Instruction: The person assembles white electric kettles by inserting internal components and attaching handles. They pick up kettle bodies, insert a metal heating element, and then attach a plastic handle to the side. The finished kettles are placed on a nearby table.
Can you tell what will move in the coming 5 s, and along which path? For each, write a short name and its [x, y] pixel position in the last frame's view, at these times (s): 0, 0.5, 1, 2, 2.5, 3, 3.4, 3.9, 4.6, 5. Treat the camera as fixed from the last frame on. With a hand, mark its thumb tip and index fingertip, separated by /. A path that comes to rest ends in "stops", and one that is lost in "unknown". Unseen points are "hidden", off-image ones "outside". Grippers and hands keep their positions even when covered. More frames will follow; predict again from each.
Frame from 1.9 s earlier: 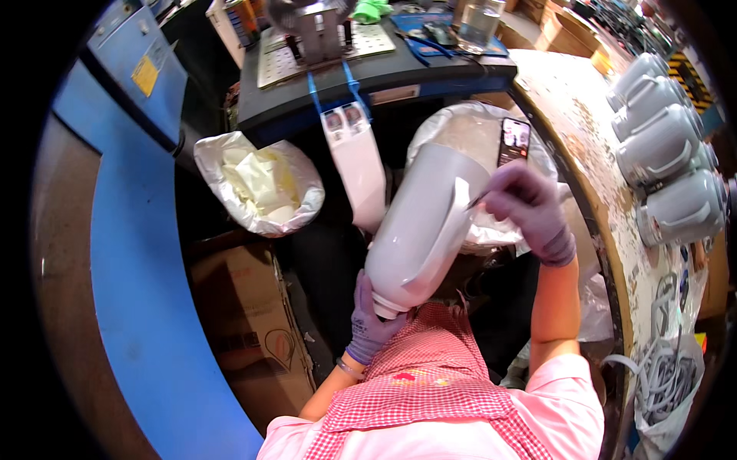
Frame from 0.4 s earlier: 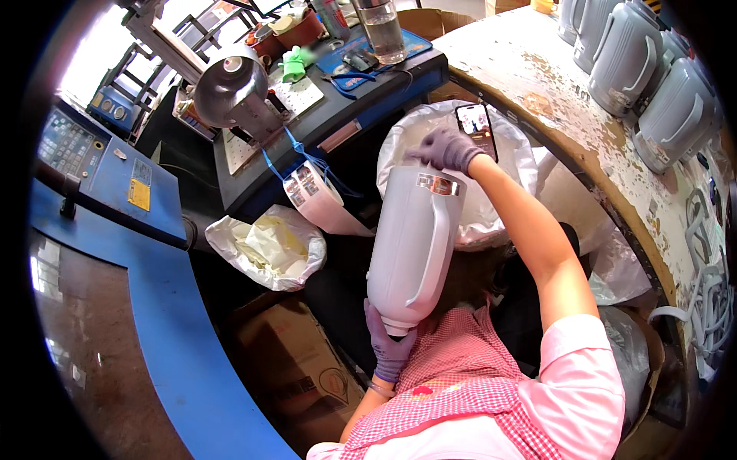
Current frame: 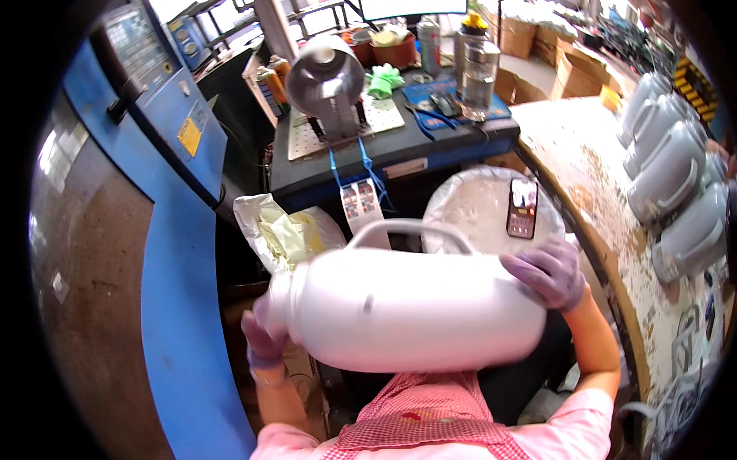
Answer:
white plastic kettle body: [409, 308] [468, 47] [338, 70] stops
white plastic kettle body: [325, 78] [328, 58] [229, 240] [462, 365] [506, 382] [480, 405] [476, 408] [484, 411] [479, 424] [472, 415]
U-shaped plastic carry handle: hidden hidden hidden [692, 351] [658, 315] [519, 269] [479, 291] [488, 290] [533, 333] [520, 324]
left hand: [284, 314]/[292, 272] [300, 73]/[304, 73] [280, 314]/[265, 301] [360, 316]/[385, 257] [448, 401]/[457, 350] [428, 436]/[419, 404] [429, 441]/[422, 420] [436, 427]/[435, 392] [477, 375]/[484, 377] [467, 353]/[478, 356]
right hand: [519, 283]/[508, 263] [518, 80]/[504, 87] [373, 70]/[372, 58] [657, 385]/[677, 375] [664, 382]/[648, 381] [553, 306]/[523, 297] [511, 303]/[491, 307] [525, 322]/[515, 308] [557, 374]/[549, 353] [529, 365]/[525, 341]

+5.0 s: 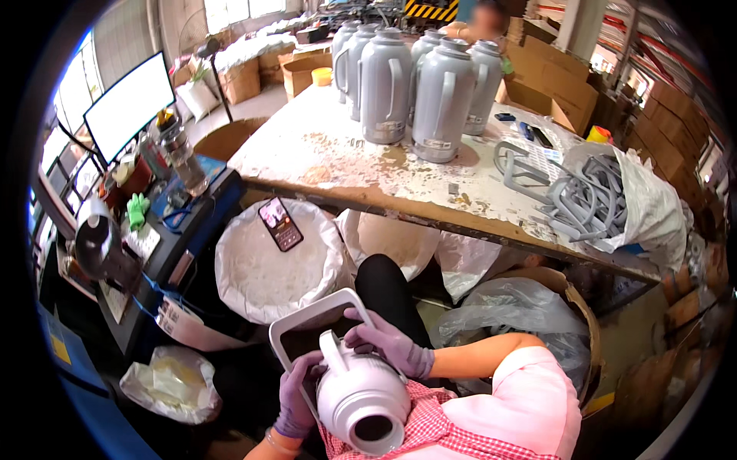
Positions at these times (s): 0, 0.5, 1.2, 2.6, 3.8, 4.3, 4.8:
white plastic kettle body: [362, 397] [339, 370] [314, 364] [309, 347] [303, 379] [332, 290] [476, 128]
U-shaped plastic carry handle: [313, 310] [327, 279] [207, 328] [192, 376] [157, 405] [262, 359] [445, 114]
kettle base with shiny metal insert: hidden hidden hidden [384, 278] [383, 352] [429, 255] [457, 185]
left hand: [306, 362]/[324, 356] [325, 401]/[282, 348] [243, 401]/[216, 351] [235, 400]/[233, 385] [222, 418]/[190, 378] [276, 352]/[266, 328] [238, 363]/[243, 351]
right hand: [362, 327]/[348, 314] [367, 291]/[348, 295] [470, 327]/[468, 323] [394, 345]/[397, 273] [367, 323]/[366, 314] [429, 273]/[408, 279] [494, 148]/[492, 144]

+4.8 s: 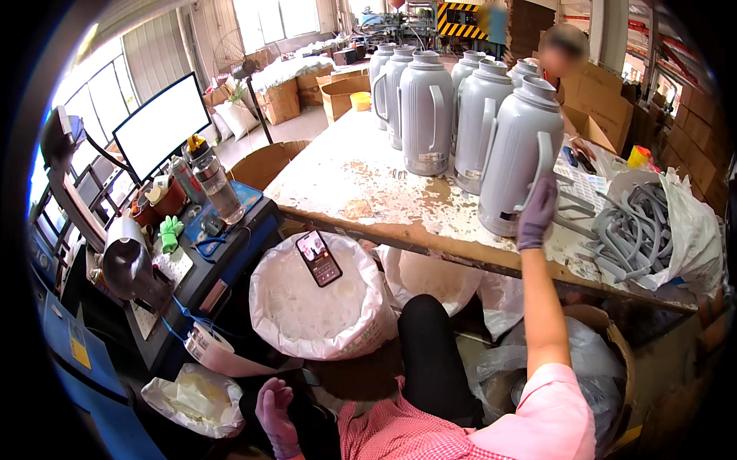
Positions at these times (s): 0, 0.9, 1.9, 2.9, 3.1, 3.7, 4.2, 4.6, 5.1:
white plastic kettle body: [521, 159] [465, 123] stops
kettle base with shiny metal insert: [502, 221] [462, 175] stops
left hand: [266, 394]/[273, 382] [260, 394]/[268, 383] [338, 376]/[348, 371] [333, 387]/[344, 387] [297, 366]/[303, 379] [323, 347]/[316, 344] [302, 358]/[305, 351] [300, 377]/[313, 371] [108, 351]/[110, 338]
right hand: [540, 181]/[538, 175] [552, 243]/[559, 232] [377, 363]/[372, 347] [380, 404]/[379, 391] [370, 392]/[366, 381] [379, 330]/[369, 325] [347, 329]/[342, 315] [341, 306]/[333, 303] [337, 306]/[334, 289]

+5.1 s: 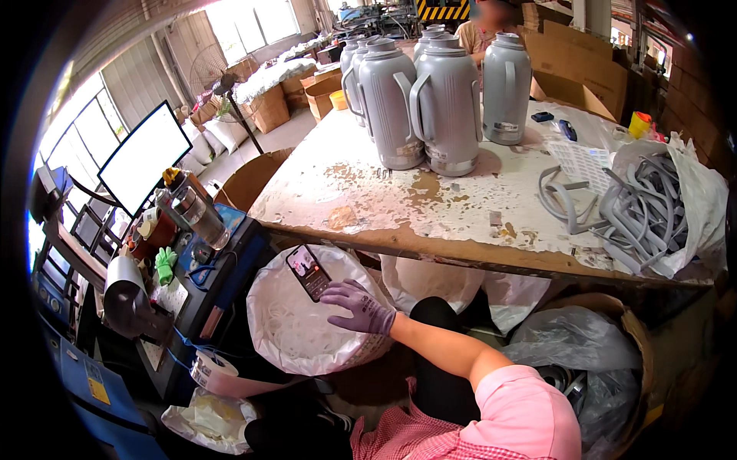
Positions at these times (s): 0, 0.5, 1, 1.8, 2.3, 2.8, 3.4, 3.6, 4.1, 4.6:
white plastic kettle body: hidden hidden hidden [324, 430] [344, 437] [315, 434] [296, 420] [296, 423] [297, 414] [289, 427]
grey plastic scrap piece: hidden hidden hidden [294, 401] [332, 410] [482, 270] hidden hidden hidden hidden
translucent white sealing ring: hidden hidden hidden hidden hidden hidden [281, 292] [278, 282] [291, 421] [318, 422]
left hand: [121, 388]/[122, 375] [102, 383]/[97, 372] [113, 396]/[102, 386] [293, 437]/[271, 373] [355, 438]/[330, 384] [330, 439]/[298, 393] [321, 434]/[276, 408] [312, 437]/[270, 411] [326, 415]/[278, 399] [338, 421]/[287, 405]
right hand: [332, 321]/[326, 304] [338, 326]/[325, 311] [336, 389]/[327, 377] [389, 373]/[365, 344] [342, 434]/[338, 417] [360, 219]/[367, 186] [290, 305]/[282, 296] [284, 304]/[286, 298] [313, 421]/[291, 417] [340, 422]/[319, 425]

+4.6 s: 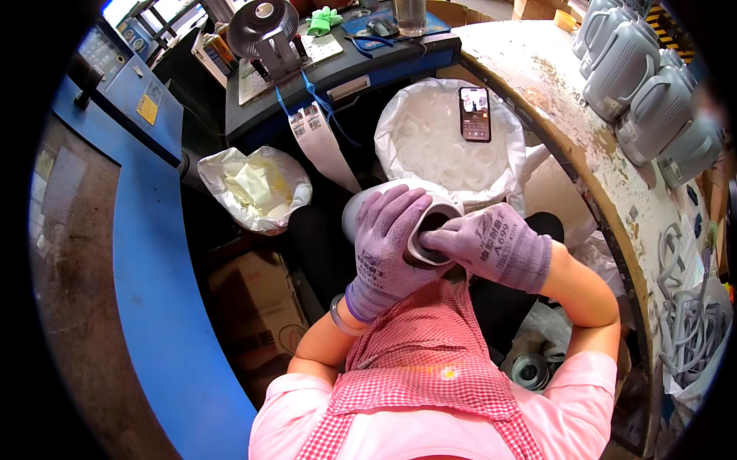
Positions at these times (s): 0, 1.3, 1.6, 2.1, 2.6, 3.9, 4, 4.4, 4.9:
white plastic kettle body: [263, 28] [263, 28] [263, 28] [263, 28] [263, 28] [263, 28] [263, 28] [263, 28] [219, 29]
white plastic kettle body: [397, 224] [386, 191] [402, 206] [401, 203] [399, 200] [401, 203] [397, 198] [376, 183] outside
small printed sticker: hidden hidden [318, 119] [312, 128] [432, 129] [428, 139] [427, 137] hidden hidden
left hand: [448, 251]/[430, 198] [395, 278]/[352, 244] [397, 282]/[356, 247] [397, 279]/[357, 247] [398, 284]/[348, 251] [393, 282]/[349, 250] [377, 279]/[336, 247] [230, 167]/[248, 148] [215, 56]/[221, 58]
right hand: [452, 254]/[430, 242] [385, 126]/[376, 94] [335, 137]/[328, 129] [312, 132]/[313, 128] [450, 134]/[450, 139] [404, 128]/[423, 135] [423, 108]/[427, 98] [483, 148]/[469, 125] outside/[368, 2]

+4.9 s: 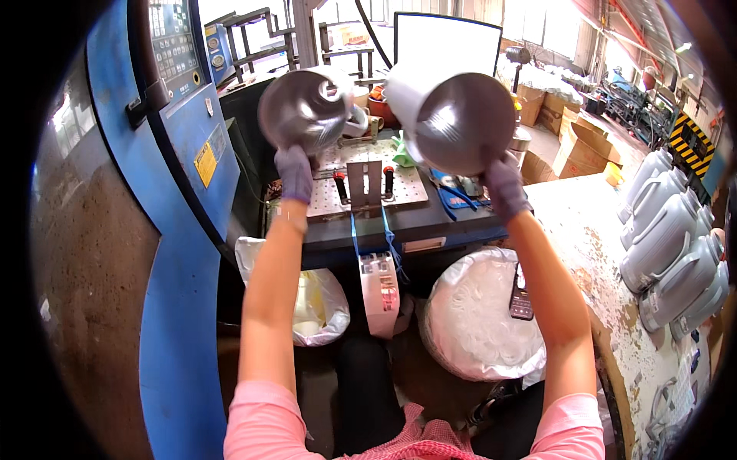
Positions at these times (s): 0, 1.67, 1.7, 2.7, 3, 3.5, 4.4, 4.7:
white plastic kettle body: [309, 109] [471, 435] [471, 434] outside outside outside outside outside
white plastic kettle body: [451, 117] [360, 136] stops
U-shaped plastic carry handle: hidden [664, 399] [665, 397] [706, 362] [593, 359] [471, 383] [509, 397] [518, 394]
left hand: [296, 141]/[300, 146] [399, 435]/[402, 356] [401, 440]/[400, 359] outside/[434, 431] outside/[443, 459] outside [459, 440]/[469, 445] [460, 430]/[462, 415]
right hand: [483, 143]/[471, 154] [658, 407]/[665, 409] [659, 403]/[664, 406] [671, 377]/[677, 373] [599, 422]/[605, 391] [515, 405]/[490, 398] [543, 434]/[530, 411] [561, 428]/[538, 408]

